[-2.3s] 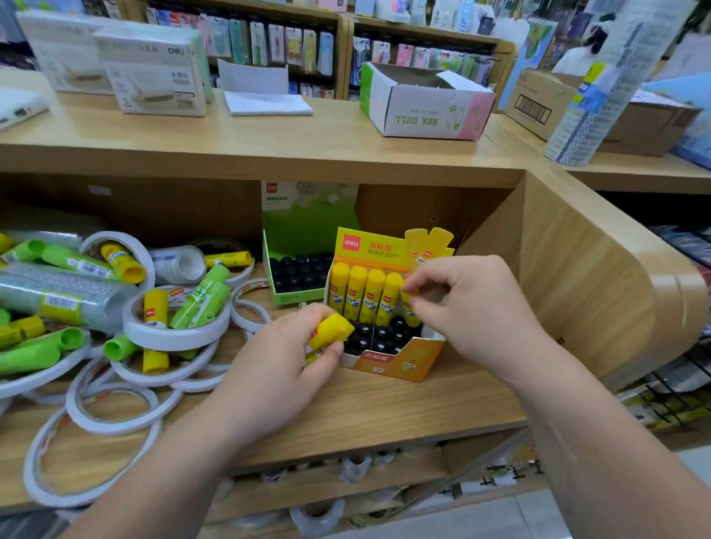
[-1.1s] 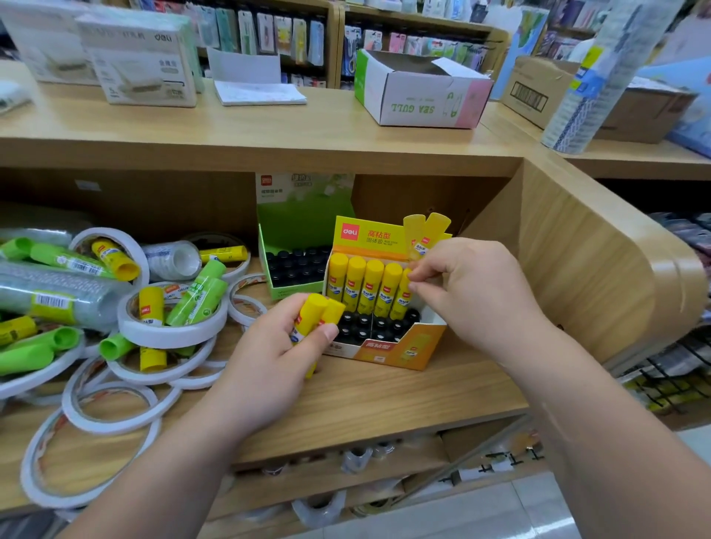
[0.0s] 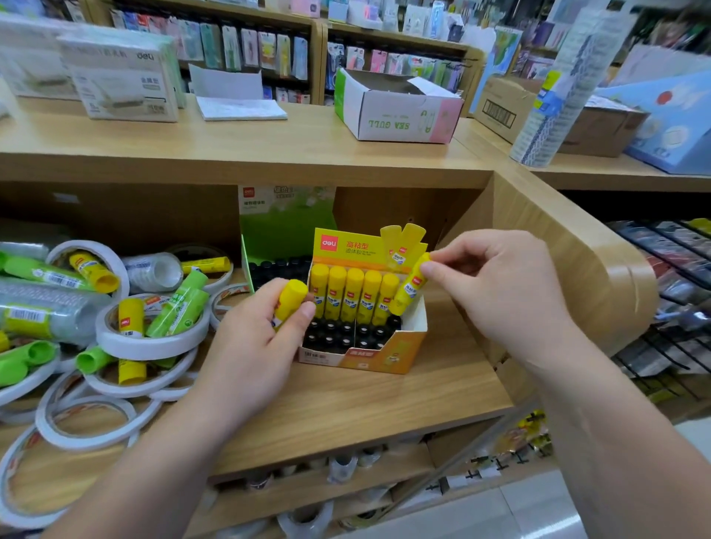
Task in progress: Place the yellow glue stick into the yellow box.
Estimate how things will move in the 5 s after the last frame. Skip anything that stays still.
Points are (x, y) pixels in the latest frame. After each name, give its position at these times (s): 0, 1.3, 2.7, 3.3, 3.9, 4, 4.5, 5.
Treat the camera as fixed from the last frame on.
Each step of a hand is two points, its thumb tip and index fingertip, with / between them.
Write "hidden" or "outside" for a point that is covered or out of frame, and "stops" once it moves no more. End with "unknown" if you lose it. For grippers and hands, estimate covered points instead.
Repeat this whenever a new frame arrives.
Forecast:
yellow glue stick: (286, 306) (321, 302) (315, 303) (323, 305) stops
yellow glue stick: (131, 340) (131, 340) (131, 340) (131, 340) (131, 340) (131, 340) (130, 349) outside
left hand: (310, 302)/(312, 311) (336, 314)/(350, 309) (311, 358)/(311, 359) (327, 357)/(322, 364) (108, 453)/(58, 413) (58, 469)/(8, 440) outside outside
right hand: (423, 265)/(427, 266) (320, 294)/(327, 288) (313, 293)/(320, 296) (333, 302)/(339, 310) (172, 367)/(175, 367) (145, 331)/(148, 336) (116, 305)/(117, 309) outside

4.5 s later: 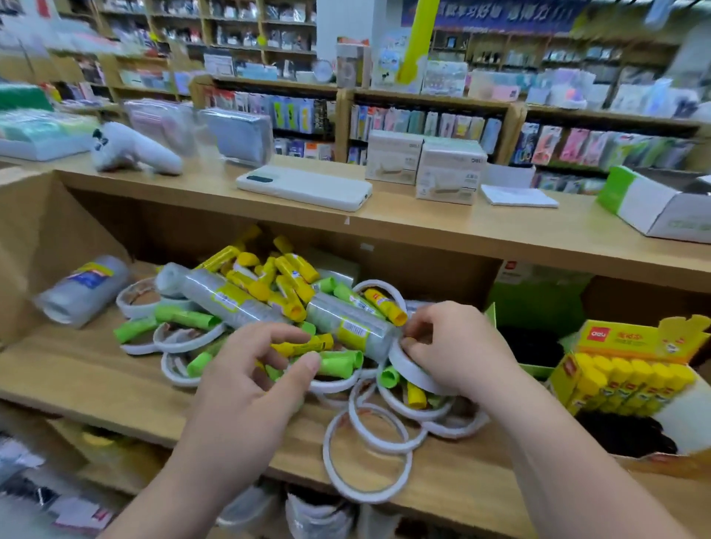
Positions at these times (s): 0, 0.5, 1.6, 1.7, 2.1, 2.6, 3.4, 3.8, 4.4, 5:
yellow glue stick: (414, 378) (332, 315) (180, 332) (173, 337) (170, 345) (134, 365) (119, 363) (127, 349) (137, 322) (87, 337)
yellow glue stick: (386, 307) (386, 307) (258, 341) (252, 348) (257, 355) (214, 377) hidden hidden hidden hidden
yellow glue stick: (300, 346) hidden (302, 352) (304, 352) (258, 353) (197, 370) (201, 379) (204, 361) hidden hidden
yellow glue stick: (266, 392) (266, 392) (266, 392) (266, 392) (266, 392) (266, 392) (194, 347) (183, 338) (194, 318) (147, 332)
yellow glue stick: hidden hidden (281, 305) (281, 305) (281, 305) (281, 305) (281, 305) (281, 305) (192, 297) (158, 323)
left hand: (313, 360)/(310, 341) (352, 331)/(369, 322) (206, 316)/(228, 311) (197, 323)/(224, 315) (203, 335)/(228, 317) (181, 353)/(209, 326) (159, 323)/(205, 331) (166, 330)/(197, 325) (174, 300)/(208, 285) (133, 309)/(171, 301)
right hand: (404, 338)/(407, 342) (343, 302)/(350, 300) (263, 359)/(275, 335) (269, 376)/(280, 344) (222, 310)/(236, 316) (230, 425)/(257, 381) (191, 318)/(197, 301) (271, 300)/(290, 291) (177, 311)/(190, 310) (240, 283)/(254, 277)

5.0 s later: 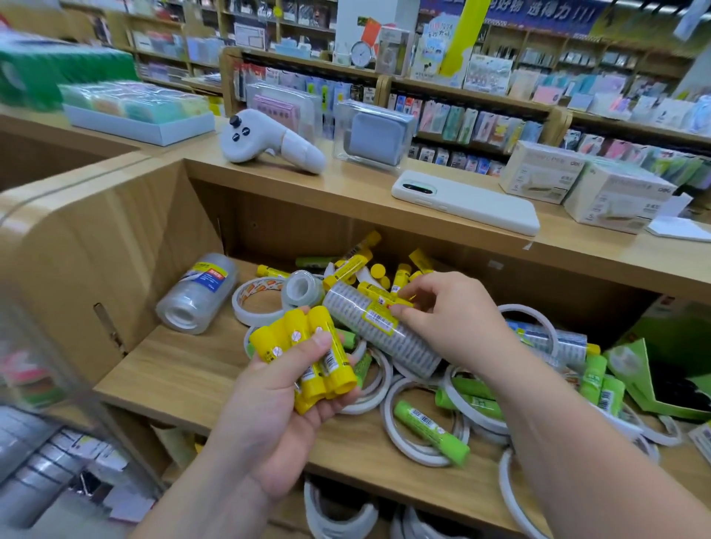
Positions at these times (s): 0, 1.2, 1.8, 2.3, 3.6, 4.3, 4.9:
yellow glue stick: (280, 369) outside outside outside outside outside outside
yellow glue stick: (304, 356) hidden hidden hidden hidden outside outside
yellow glue stick: (332, 350) outside outside outside outside outside outside
yellow glue stick: (386, 297) outside outside outside hidden outside outside
left hand: (333, 341)/(335, 323) outside outside outside outside outside outside
right hand: (391, 303)/(399, 296) outside outside outside outside outside outside

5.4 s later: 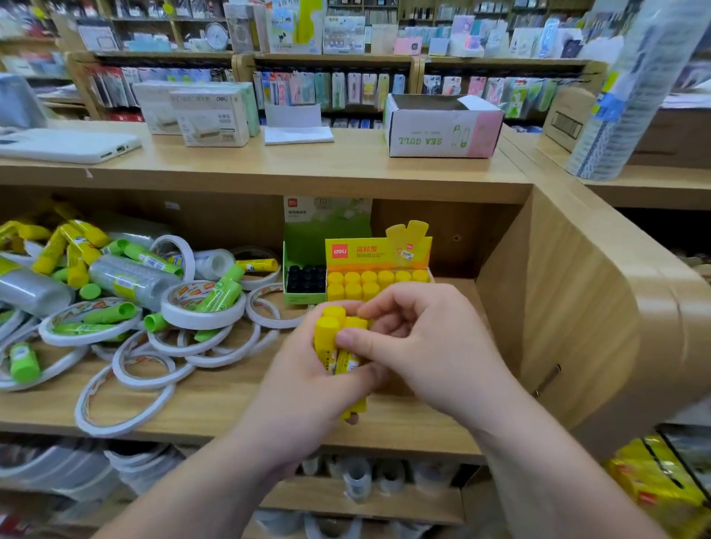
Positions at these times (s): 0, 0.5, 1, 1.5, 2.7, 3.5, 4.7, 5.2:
yellow glue stick: (325, 345) (329, 352) (306, 353) (295, 347) (284, 346) (291, 331) (290, 341) (289, 341)
yellow glue stick: (311, 337) (345, 345) (318, 338) (306, 331) (307, 339) (310, 321) (308, 330) (308, 330)
yellow glue stick: hidden (365, 329) hidden hidden (328, 358) (406, 301) (399, 308) (401, 311)
yellow glue stick: (350, 361) (379, 349) (411, 286) (380, 305) hidden (380, 310) stops
left hand: (401, 372)/(377, 316) (386, 343)/(382, 305) (340, 353)/(344, 322) (327, 346)/(330, 319) (355, 361)/(322, 334) (329, 324)/(323, 327) (323, 334)/(321, 334) (323, 333)/(322, 334)
right hand: (337, 341)/(358, 328) (392, 316)/(396, 302) (415, 265)/(423, 250) (382, 289)/(385, 286) (337, 316)/(343, 318) (409, 273)/(422, 270) (392, 287)/(399, 284) (400, 292)/(407, 289)

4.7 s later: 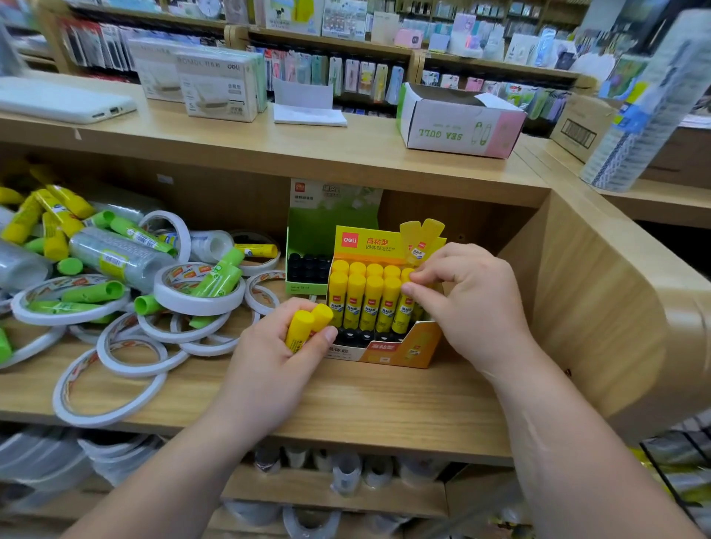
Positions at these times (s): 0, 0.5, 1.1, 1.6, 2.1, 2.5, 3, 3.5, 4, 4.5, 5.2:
yellow glue stick: (298, 332) (297, 332) (285, 316) (353, 322) (315, 339) (307, 336) (307, 335) (300, 319) (330, 294) (342, 290) (330, 296)
yellow glue stick: (318, 322) (317, 322) (312, 303) (387, 316) (435, 297) (424, 301) (422, 299) hidden hidden hidden hidden
left hand: (334, 326)/(330, 326) (333, 326)/(332, 327) (329, 308)/(339, 295) (399, 324)/(400, 325) (345, 340)/(342, 353) (339, 336)/(337, 346) (338, 337)/(338, 345) (299, 286)/(344, 305) (325, 298)/(338, 295) (308, 312)/(316, 316) (326, 345)/(323, 340)
right hand: (404, 283)/(411, 280) (411, 288)/(418, 285) (410, 271)/(411, 271) (387, 302)/(397, 295) (446, 255)/(459, 267) (417, 276)/(432, 284) (424, 288)/(425, 289) (338, 272)/(330, 269) (341, 264)/(357, 260) (366, 269)/(365, 263) (338, 297)/(334, 296)

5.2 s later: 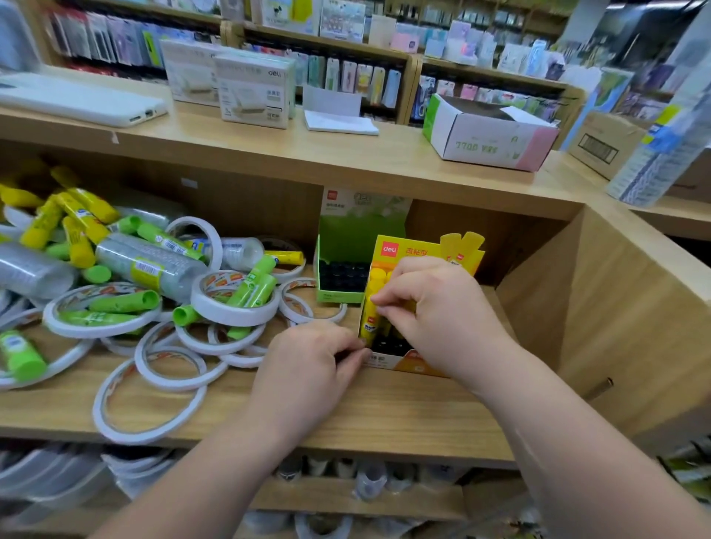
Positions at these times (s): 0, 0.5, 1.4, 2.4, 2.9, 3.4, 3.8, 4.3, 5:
yellow glue stick: hidden hidden (91, 204) outside outside outside outside outside outside
yellow glue stick: hidden hidden hidden hidden (67, 218) outside outside outside outside
yellow glue stick: hidden hidden (91, 248) (91, 248) (91, 248) (91, 248) (80, 238) (26, 221) outside
yellow glue stick: hidden hidden (12, 203) (12, 203) (12, 203) (12, 203) (12, 203) (12, 203) (34, 209)
left hand: (365, 354)/(362, 350) (288, 332)/(285, 324) outside outside outside outside outside outside outside
right hand: (380, 307)/(377, 307) (321, 296)/(322, 280) (64, 193)/(114, 179) outside (57, 214)/(91, 206) outside outside outside (14, 211)/(48, 205)

